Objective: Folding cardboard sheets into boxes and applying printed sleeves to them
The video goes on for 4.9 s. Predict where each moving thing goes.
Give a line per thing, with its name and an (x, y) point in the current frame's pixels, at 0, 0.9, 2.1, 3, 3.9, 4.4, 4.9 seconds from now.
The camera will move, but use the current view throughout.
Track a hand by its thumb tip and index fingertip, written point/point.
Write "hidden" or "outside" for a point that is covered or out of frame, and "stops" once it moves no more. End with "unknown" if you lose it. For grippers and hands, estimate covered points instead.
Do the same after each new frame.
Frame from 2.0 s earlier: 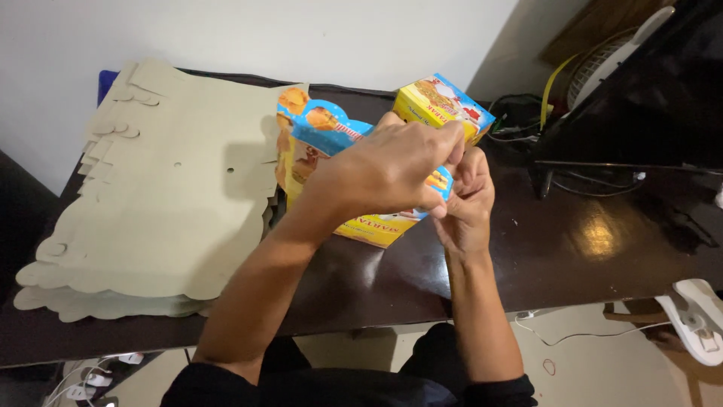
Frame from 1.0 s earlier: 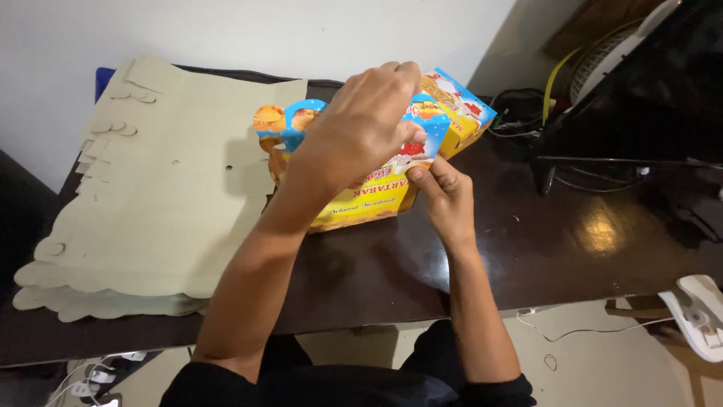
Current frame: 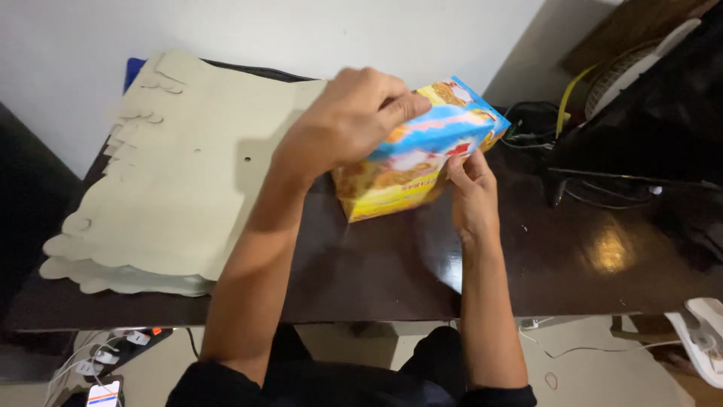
yellow and blue martabak box: (404, 164) (400, 188) (402, 179) (399, 147) (397, 144) (396, 147) (391, 142)
left hand: (430, 104)/(383, 129) (448, 182)/(432, 171) (422, 147)/(418, 159) (442, 163)/(438, 159) (437, 168)/(429, 161) (420, 158)/(410, 154) (434, 166)/(433, 156)
right hand: (454, 155)/(451, 137) (406, 230)/(448, 170) (433, 182)/(439, 175) (452, 165)/(464, 166) (446, 160)/(457, 162) (434, 163)/(444, 163) (442, 159)/(455, 161)

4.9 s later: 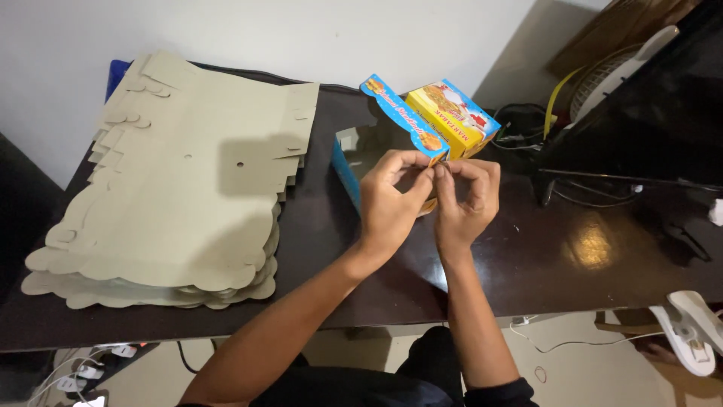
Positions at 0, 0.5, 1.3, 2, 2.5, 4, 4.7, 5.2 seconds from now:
yellow and blue martabak box: (386, 147) (372, 154) (369, 156) (380, 153) (378, 154) (379, 155) (377, 154) (396, 160)
right hand: (438, 163)/(450, 165) (441, 161)/(450, 164) (440, 165)/(450, 166) (443, 164)/(451, 167) (441, 165)/(449, 167) (427, 178)/(446, 163) (416, 175)/(442, 164) (414, 185)/(459, 156)

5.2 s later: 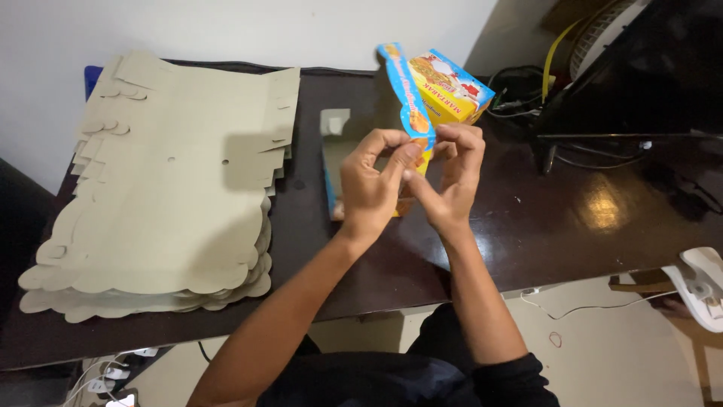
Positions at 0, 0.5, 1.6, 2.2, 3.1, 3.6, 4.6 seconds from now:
yellow and blue martabak box: (378, 141) (379, 143) (404, 144) (414, 194) (397, 222) (401, 218) (398, 232)
left hand: (421, 140)/(414, 142) (412, 141)/(405, 150) (313, 98)/(306, 86) (357, 167)/(354, 91) (336, 192)/(328, 183) (328, 181)/(339, 173) (311, 208)/(340, 190)
right hand: (400, 167)/(445, 131) (418, 153)/(432, 135) (459, 141)/(463, 107) (464, 136)/(462, 131) (448, 195)/(450, 187) (455, 195)/(457, 185) (504, 259)/(464, 208)

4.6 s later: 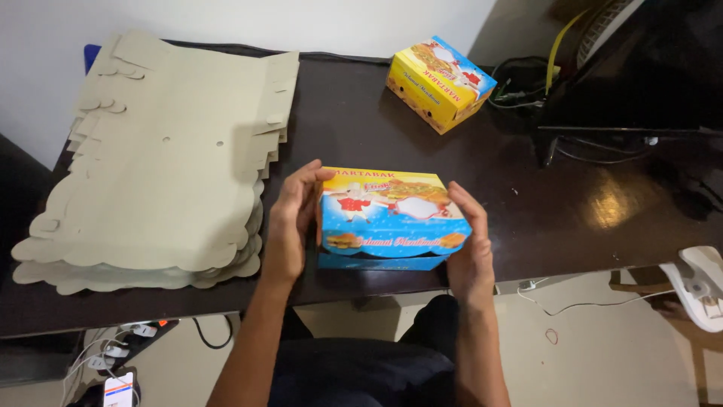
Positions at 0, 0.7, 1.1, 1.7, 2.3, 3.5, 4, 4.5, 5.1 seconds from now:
yellow and blue martabak box: (386, 217) (377, 213) (385, 209) (381, 206) (383, 205) (375, 199) (372, 192) (373, 186) (391, 159)
left hand: (299, 190)/(330, 173) (339, 220)/(336, 208) (404, 274)/(386, 216) (358, 232)/(369, 211) (373, 236)/(371, 204) (344, 233)/(345, 189) (363, 187)/(337, 160) (346, 170)/(298, 147) (384, 134)/(339, 104)
right hand: (491, 246)/(455, 195) (433, 236)/(442, 205) (449, 231)/(441, 204) (478, 237)/(475, 193) (466, 245)/(477, 195) (414, 241)/(437, 212) (408, 229)/(407, 222) (376, 251)/(382, 217) (406, 207)/(422, 153)

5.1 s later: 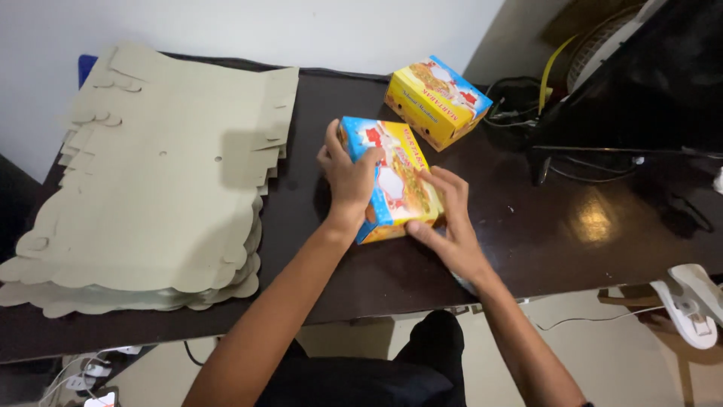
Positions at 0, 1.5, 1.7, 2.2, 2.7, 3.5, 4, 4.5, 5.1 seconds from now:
yellow and blue martabak box: (391, 179) (363, 145) (364, 151) (374, 148) (368, 146) (355, 129) (360, 130) (377, 129) (371, 84)
yellow and blue martabak box: (438, 102) (418, 105) (416, 111) (415, 103) (424, 102) (407, 87) (404, 85) (422, 84) (422, 84)
left hand: (383, 153)/(338, 122) (343, 127)/(295, 101) (347, 131)/(307, 108) (358, 131)/(313, 113) (350, 124)/(308, 112) (330, 105)/(292, 103) (335, 106)/(298, 104) (353, 110)/(316, 88) (370, 90)/(300, 89)
right hand: (406, 228)/(422, 174) (404, 135)/(442, 109) (436, 105)/(446, 105) (427, 119)/(447, 102) (419, 125)/(449, 111) (426, 132)/(431, 113) (423, 140)/(432, 102) (439, 130)/(408, 103) (477, 92)/(447, 89)

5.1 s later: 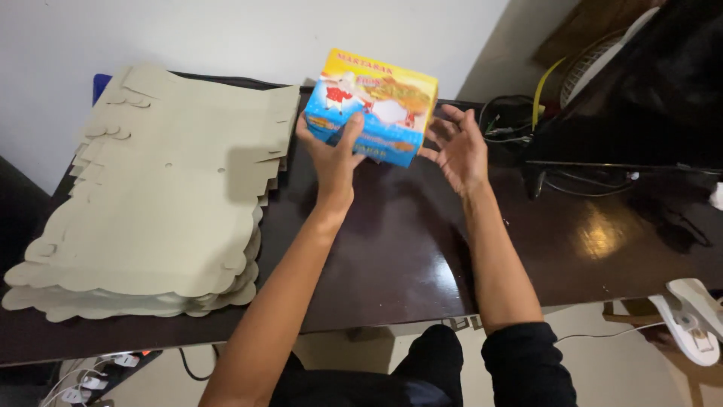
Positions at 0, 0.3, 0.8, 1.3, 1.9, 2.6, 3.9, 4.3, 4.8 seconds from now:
yellow and blue martabak box: (371, 104) (383, 97) (395, 94) (405, 98) (419, 94) (426, 91) (428, 79) (429, 78) (422, 80)
yellow and blue martabak box: (418, 103) (418, 103) (394, 136) (396, 136) (400, 137) (418, 145) (422, 135) (423, 134) (409, 140)
left hand: (369, 109)/(304, 108) (388, 102)/(327, 110) (404, 146)/(351, 93) (405, 161)/(374, 101) (380, 150)/(340, 101) (401, 148)/(393, 103) (414, 157)/(412, 110) (414, 156)/(412, 111) (367, 130)/(370, 85)
right hand: (472, 111)/(444, 108) (420, 134)/(433, 98) (467, 98)/(458, 90) (457, 110)/(458, 101) (468, 103)/(486, 90) (432, 127)/(465, 97) (436, 154)/(456, 107) (439, 152)/(458, 107) (446, 148)/(472, 109)

